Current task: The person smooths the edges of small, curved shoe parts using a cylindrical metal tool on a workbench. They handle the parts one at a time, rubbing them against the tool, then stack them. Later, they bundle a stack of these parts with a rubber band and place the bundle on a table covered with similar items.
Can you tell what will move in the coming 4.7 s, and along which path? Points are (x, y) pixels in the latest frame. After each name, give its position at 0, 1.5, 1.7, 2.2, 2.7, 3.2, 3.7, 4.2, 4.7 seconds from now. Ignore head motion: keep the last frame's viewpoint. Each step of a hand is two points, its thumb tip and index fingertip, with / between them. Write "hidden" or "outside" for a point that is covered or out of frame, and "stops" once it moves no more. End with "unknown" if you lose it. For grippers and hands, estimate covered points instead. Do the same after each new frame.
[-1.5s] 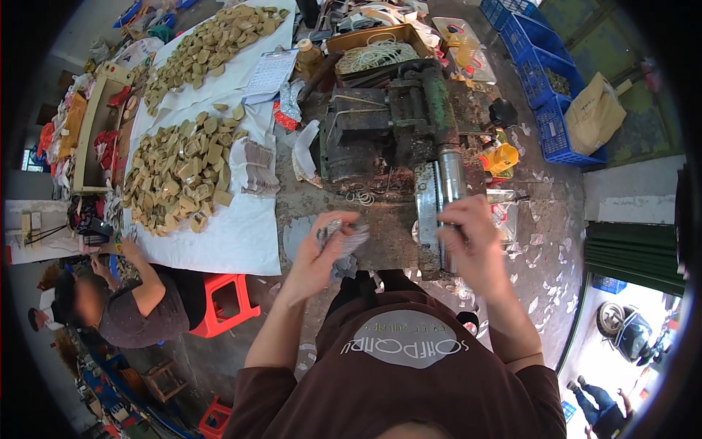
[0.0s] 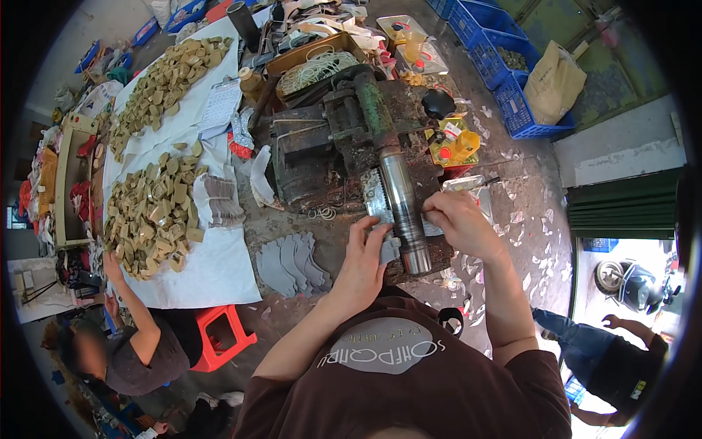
curved silver glitter shoe piece: hidden (347, 237) (352, 224) (391, 238) (283, 253) hidden hidden hidden hidden
curved silver glitter shoe piece: hidden hidden hidden hidden hidden (327, 247) (438, 194) (374, 236) (274, 261)
left hand: (378, 261)/(388, 231) (358, 241)/(364, 216) (341, 233)/(348, 221) (381, 257)/(389, 231) (288, 283)/(296, 268) (330, 249)/(347, 228) (339, 234)/(341, 224) (352, 257)/(361, 231) (287, 292)/(295, 280)
right hand: (437, 210)/(435, 203) (369, 249)/(378, 243) (386, 239)/(392, 234) (431, 209)/(431, 201) (441, 196)/(441, 184) (360, 258)/(359, 239) (454, 191)/(451, 188) (434, 202)/(434, 188) (436, 196)/(437, 180)

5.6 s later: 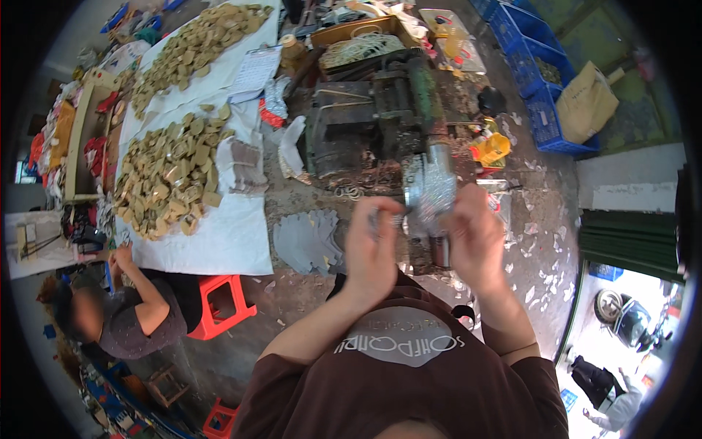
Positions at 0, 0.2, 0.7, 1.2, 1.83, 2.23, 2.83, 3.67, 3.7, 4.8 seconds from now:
curved silver glitter shoe piece: (432, 198) (477, 188) (364, 223) hidden hidden hidden hidden hidden hidden hidden
curved silver glitter shoe piece: hidden hidden hidden hidden (269, 257) (293, 255) (305, 242) (330, 243) (330, 242) (365, 227)
curved grey strip: hidden hidden hidden hidden (327, 219) (353, 227) (510, 294) hidden hidden hidden
left hand: (389, 216)/(394, 209) (384, 226)/(388, 212) (325, 237)/(336, 216) (290, 284)/(298, 271) (275, 262)/(281, 253) (293, 266)/(301, 254) (286, 226)/(311, 209) (308, 223)/(337, 202) (307, 222)/(336, 201) (344, 220)/(373, 187)
right hand: (439, 220)/(445, 215) (491, 195)/(491, 190) (460, 216)/(462, 207) (339, 275)/(337, 264) (343, 241)/(343, 237) (371, 255)/(372, 249) (519, 311)/(521, 312) (548, 307)/(558, 305) (547, 308)/(560, 306) (382, 239)/(382, 222)

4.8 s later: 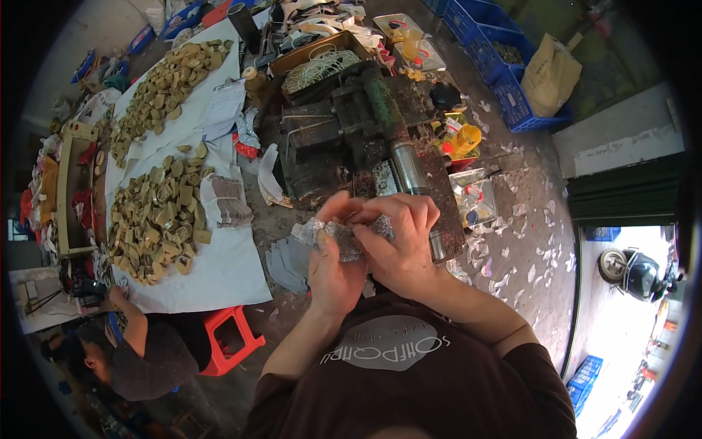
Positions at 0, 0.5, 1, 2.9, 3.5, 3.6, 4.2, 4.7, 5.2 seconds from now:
curved silver glitter shoe piece: (344, 237) (447, 174) (381, 229) hidden hidden hidden hidden hidden hidden
curved silver glitter shoe piece: hidden hidden hidden (441, 185) (364, 222) (319, 230) hidden hidden hidden
curved silver glitter shoe piece: hidden hidden hidden hidden hidden hidden (285, 269) (346, 239) (352, 237)
left hand: (323, 233)/(345, 198) (348, 224)/(355, 217) (370, 243)/(379, 222) (389, 242)/(392, 222) (329, 250)/(333, 226) (291, 259)/(290, 235) (293, 274)/(298, 262) (319, 233)/(355, 204) (320, 223)/(356, 194)
right hand: (364, 246)/(360, 230) (462, 179)/(462, 171) (444, 193)/(444, 173) (451, 202)/(449, 180) (455, 191)/(454, 161) (458, 186)/(461, 159) (447, 194)/(447, 177) (369, 253)/(369, 239) (381, 246)/(387, 238)

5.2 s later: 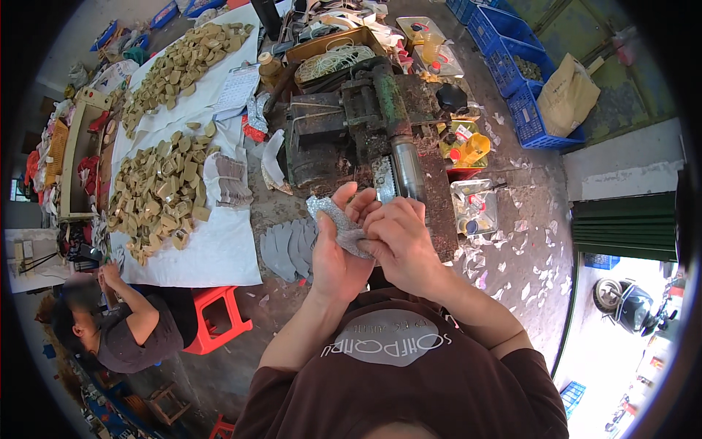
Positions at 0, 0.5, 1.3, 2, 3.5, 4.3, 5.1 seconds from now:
curved silver glitter shoe piece: (342, 227) (439, 196) hidden hidden hidden hidden hidden
curved silver glitter shoe piece: hidden hidden hidden (253, 256) (335, 228) (372, 209) (389, 209)
left hand: (312, 210)/(351, 186) (370, 227)/(377, 210) (272, 279)/(275, 259) (258, 262)/(264, 251) (316, 203)/(352, 188) (363, 217)/(375, 189) (385, 212)/(383, 201)
right hand: (371, 240)/(377, 232) (448, 194)/(449, 191) (472, 172)/(474, 159) (467, 172)/(468, 160) (516, 280)/(520, 262) (373, 229)/(375, 214) (439, 199)/(440, 196)

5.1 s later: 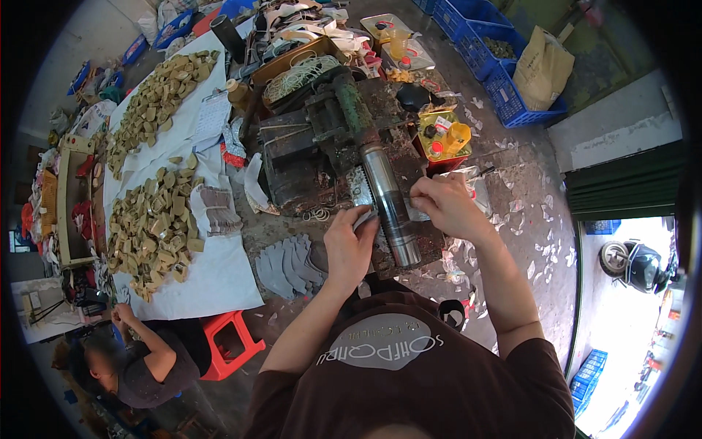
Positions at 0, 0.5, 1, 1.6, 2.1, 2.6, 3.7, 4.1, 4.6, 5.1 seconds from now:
fanned stack of grey shoe pieces: (290, 267) (290, 267) (290, 267) (290, 267) (290, 267) (290, 267) (284, 271) (281, 269) (277, 269) (233, 261)
curved silver glitter shoe piece: hidden hidden hidden hidden (250, 264) (403, 286) hidden hidden hidden hidden
left hand: (367, 221)/(364, 210) (320, 248)/(313, 235) (352, 252)/(357, 235) (271, 277)/(265, 271) (240, 255)/(261, 244) (261, 268)/(267, 256) (266, 279)/(276, 274) (269, 278)/(282, 272) (273, 273)/(287, 267) (239, 276)/(243, 253)
right hand: (419, 199)/(420, 196) (429, 187)/(430, 172) (434, 190)/(436, 176) (453, 186)/(453, 176) (385, 236)/(386, 217) (415, 294)/(416, 290) (311, 266)/(319, 249) (311, 266)/(326, 240) (308, 269)/(326, 243) (273, 273)/(294, 232)

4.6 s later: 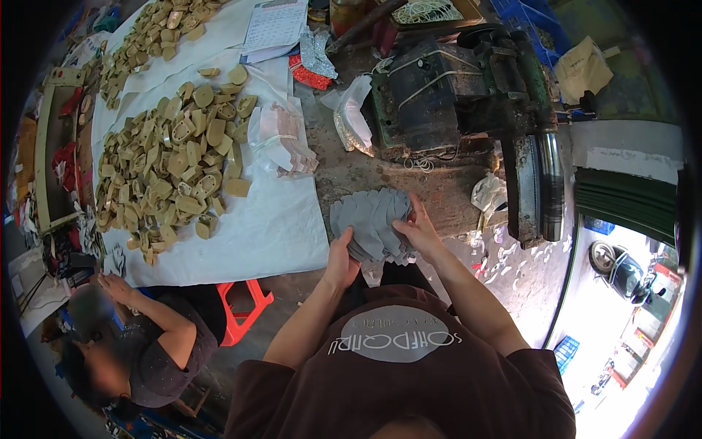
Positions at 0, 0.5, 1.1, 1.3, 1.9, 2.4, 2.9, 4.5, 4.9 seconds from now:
fanned stack of grey shoe pieces: (373, 225) (365, 219) (245, 41) (225, 18) (234, 26) (226, 25) stops
banded bundle of grey shoe pieces: (284, 139) (284, 139) (284, 139) (284, 139) (284, 139) (284, 139) (282, 146) (335, 209) (336, 208)
left hand: (350, 227)/(362, 220) (343, 237)/(337, 204) (207, 52)/(235, 38) (195, 32)/(216, 20) (205, 33)/(215, 33) (242, 132)/(244, 119) (280, 153)/(270, 148) (339, 228)/(306, 201) (360, 236)/(307, 206)
right hand: (394, 224)/(410, 195) (398, 234)/(421, 184) (270, 41)/(303, 9) (247, 13)/outside (308, 86)/(320, 68) (297, 164)/(313, 132) (283, 178)/(296, 149) (348, 223)/(341, 210) (358, 219)/(353, 213)

